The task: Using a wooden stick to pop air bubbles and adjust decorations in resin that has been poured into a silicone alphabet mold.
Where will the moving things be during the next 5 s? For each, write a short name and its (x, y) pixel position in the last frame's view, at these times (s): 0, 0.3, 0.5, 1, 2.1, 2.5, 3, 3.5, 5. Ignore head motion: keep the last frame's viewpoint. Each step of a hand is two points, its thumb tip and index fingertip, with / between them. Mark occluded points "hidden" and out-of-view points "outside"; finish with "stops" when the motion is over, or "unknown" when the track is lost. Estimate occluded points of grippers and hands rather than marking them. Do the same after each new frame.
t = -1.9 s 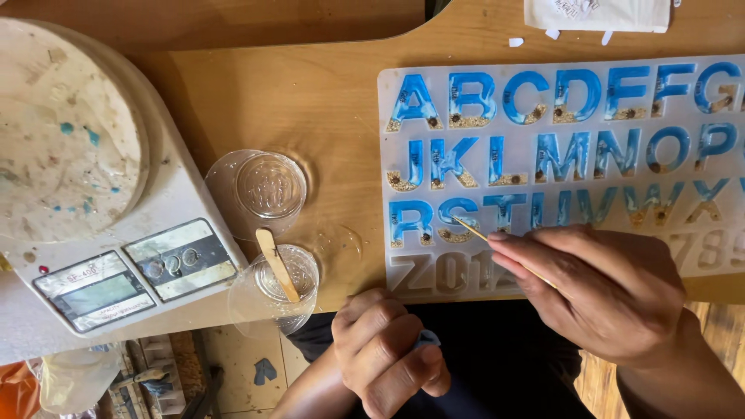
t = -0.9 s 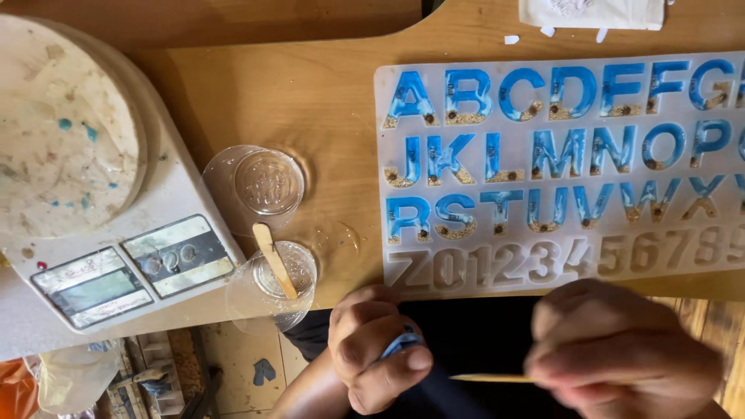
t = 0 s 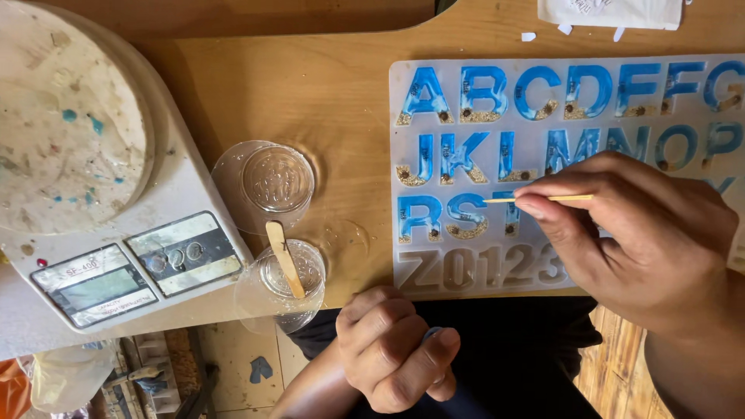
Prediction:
thin wooden skewer stick: (541, 199) (533, 221) (536, 254) (481, 242) (474, 231) (441, 223) (436, 230) (463, 231) outside
left hand: (440, 377)/(442, 338) (444, 379)/(447, 339) (429, 379)/(445, 342) (432, 392)/(446, 340) (434, 385)/(447, 340) (436, 387)/(447, 340) (435, 387)/(449, 340) (429, 387)/(447, 340) (439, 373)/(437, 352)
right hand: (521, 199)/(535, 186) (517, 224)/(524, 208) (533, 266)/(517, 231) (489, 253)/(491, 230) (465, 227)/(454, 212) (429, 227)/(427, 209) (431, 232)/(424, 217) (451, 228)/(455, 217) (736, 306)/outside

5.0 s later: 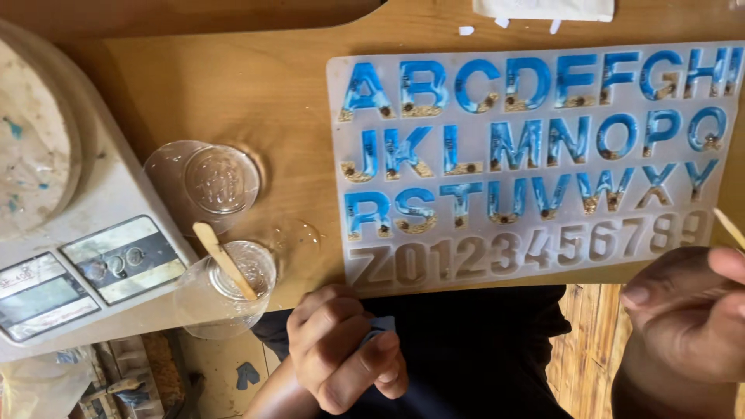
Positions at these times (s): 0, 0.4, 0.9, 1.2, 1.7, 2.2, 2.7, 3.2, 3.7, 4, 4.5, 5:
thin wooden skewer stick: (733, 232) (720, 271) (640, 287) (613, 295) (612, 292) (656, 253) (721, 198) (691, 206) (642, 218) (574, 211) (557, 128) (515, 133)
small blue cloth scrap: (380, 329) (391, 316) (400, 305) (408, 300) (417, 291) (415, 295) (413, 293) (422, 290) (413, 290) (410, 294) (404, 301) (401, 300)
left hand: (383, 363)/(380, 343) (393, 355)/(384, 330) (405, 333)/(390, 311) (408, 328)/(394, 308) (416, 320)/(407, 306) (412, 324)/(401, 305) (408, 318)/(398, 300) (418, 317)/(412, 300) (422, 324)/(411, 297) (428, 332)/(416, 298) (423, 340)/(417, 302) (418, 341)/(415, 306)
right hand: (679, 284)/(741, 285) (722, 292)/(699, 264) (641, 283)/(643, 269) (611, 285)/(613, 278) (610, 279)/(606, 271) (640, 268)/(634, 232) (734, 194)/(699, 193) (724, 211)/(690, 202) (648, 228)/(648, 205) (570, 218)/(586, 199) (551, 136)/(552, 118) (505, 140)/(510, 124)

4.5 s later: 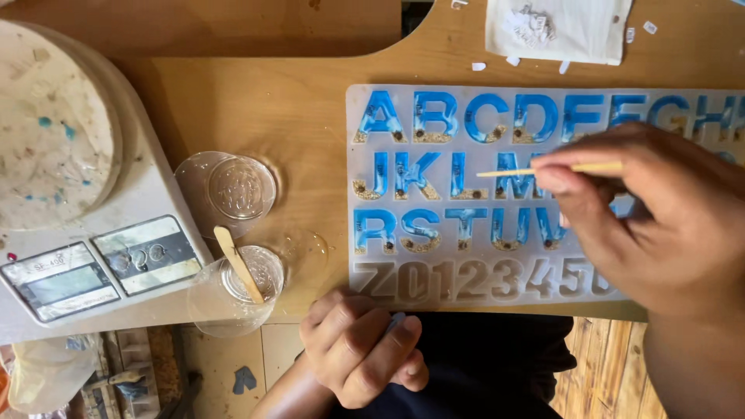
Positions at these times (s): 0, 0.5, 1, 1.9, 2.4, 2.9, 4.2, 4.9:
thin wooden skewer stick: (552, 170) (512, 171) (506, 173) (485, 377) (645, 287) (638, 63) (595, 87) (586, 109)
small blue cloth scrap: (397, 321) (395, 320) (394, 319) (412, 325) (407, 335) (405, 330) stops
left hand: (412, 361)/(409, 323) (407, 361)/(407, 327) (407, 361)/(407, 328) (418, 342)/(416, 344) (402, 339)/(403, 339) (403, 336)/(399, 331) (403, 334)/(398, 329) (398, 328)/(406, 324)
right hand: (546, 176)/(548, 160) (503, 177)/(508, 162) (500, 176)/(500, 163) (465, 379)/(456, 360) (646, 300)/(644, 273) (630, 52)/(632, 66) (583, 77)/(602, 90) (582, 96)/(595, 104)

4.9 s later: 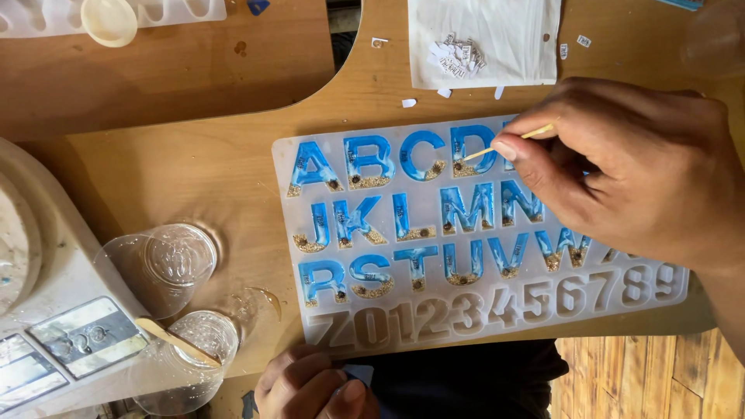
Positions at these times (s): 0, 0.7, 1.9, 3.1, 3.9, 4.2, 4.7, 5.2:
thin wooden skewer stick: (508, 144) (529, 155) (495, 411) (636, 181) (559, 141) (556, 145) (558, 145) (559, 139)
small blue cloth scrap: (357, 377) (359, 376) (361, 383) (349, 408) hidden hidden hidden (345, 403)
left hand: (353, 380)/(358, 378) (352, 378)/(353, 380) (353, 400)/(340, 378) (333, 389)/(340, 398) (339, 404)/(344, 397) (344, 394)/(345, 398) (335, 399)/(344, 399) outside/(341, 403)
right hand: (502, 131)/(515, 138) (518, 142)/(538, 148) outside/(542, 387) (630, 187)/(637, 168) (557, 136)/(572, 139) (552, 142)/(567, 143) (556, 138)/(572, 144) (558, 132)/(576, 139)

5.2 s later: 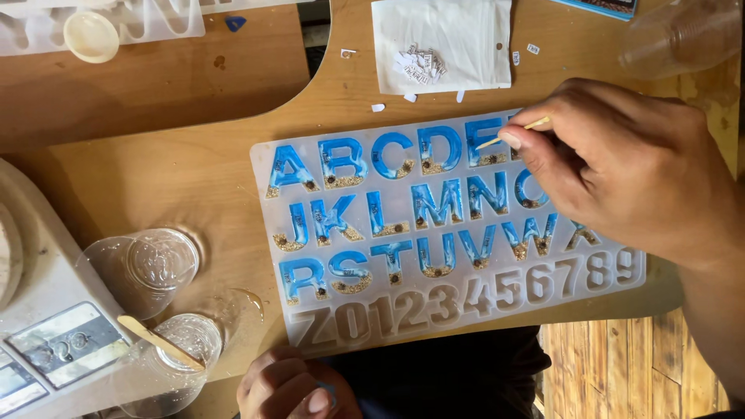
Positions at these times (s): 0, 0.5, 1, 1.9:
thin wooden skewer stick: (512, 134) (506, 129) (508, 125) (563, 403)
left hand: (323, 410)/(325, 393) (319, 398)/(325, 392) (322, 404)/(325, 391) (307, 417)/outside
right hand: (511, 127)/(527, 133) (503, 119)/(516, 127) (512, 117)/(513, 121) (537, 377)/(538, 368)

